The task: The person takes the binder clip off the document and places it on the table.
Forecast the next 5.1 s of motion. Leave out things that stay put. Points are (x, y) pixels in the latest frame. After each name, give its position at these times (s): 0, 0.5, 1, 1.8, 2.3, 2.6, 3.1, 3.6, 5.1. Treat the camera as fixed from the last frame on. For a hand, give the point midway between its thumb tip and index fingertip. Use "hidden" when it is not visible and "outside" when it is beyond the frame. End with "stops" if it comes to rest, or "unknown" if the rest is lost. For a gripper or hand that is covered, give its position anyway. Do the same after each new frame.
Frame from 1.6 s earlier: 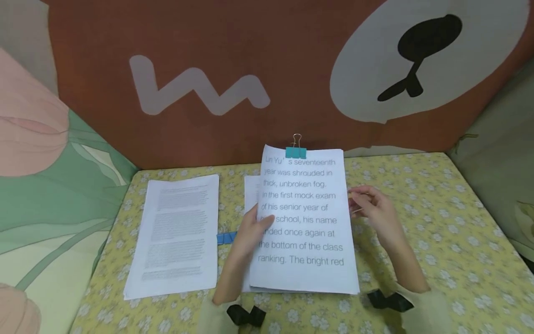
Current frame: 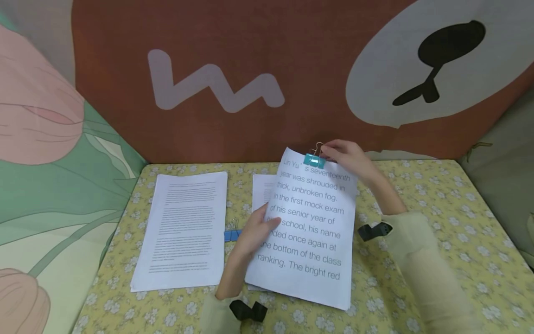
large-print paper document: (307, 227) (306, 228) (308, 231) (309, 232) (310, 221) (316, 217) (325, 212) (336, 208) (387, 204)
teal binder clip: (315, 161) (317, 162) (323, 165) (337, 143) (367, 153) (378, 160) (384, 175) (393, 186) (443, 190)
left hand: (284, 209) (284, 211) (286, 214) (290, 219) (290, 211) (295, 207) (302, 203) (311, 199) (364, 201)
right hand: (325, 149) (321, 148) (324, 153) (343, 134) (372, 142) (383, 152) (386, 168) (394, 177) (447, 183)

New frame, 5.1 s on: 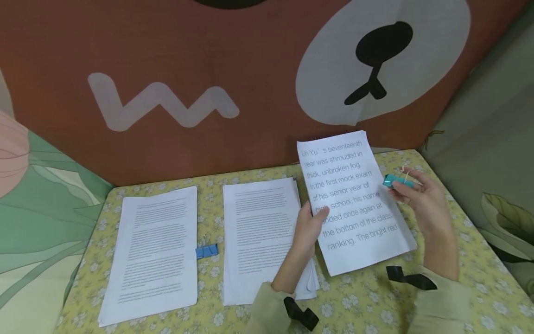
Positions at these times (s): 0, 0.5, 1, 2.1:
large-print paper document: (350, 201) (361, 214) (370, 225) (370, 225)
teal binder clip: (399, 182) (399, 184) (404, 191) (412, 205)
left hand: (329, 200) (342, 209) (350, 218) (335, 224)
right hand: (401, 175) (401, 177) (408, 183) (420, 202)

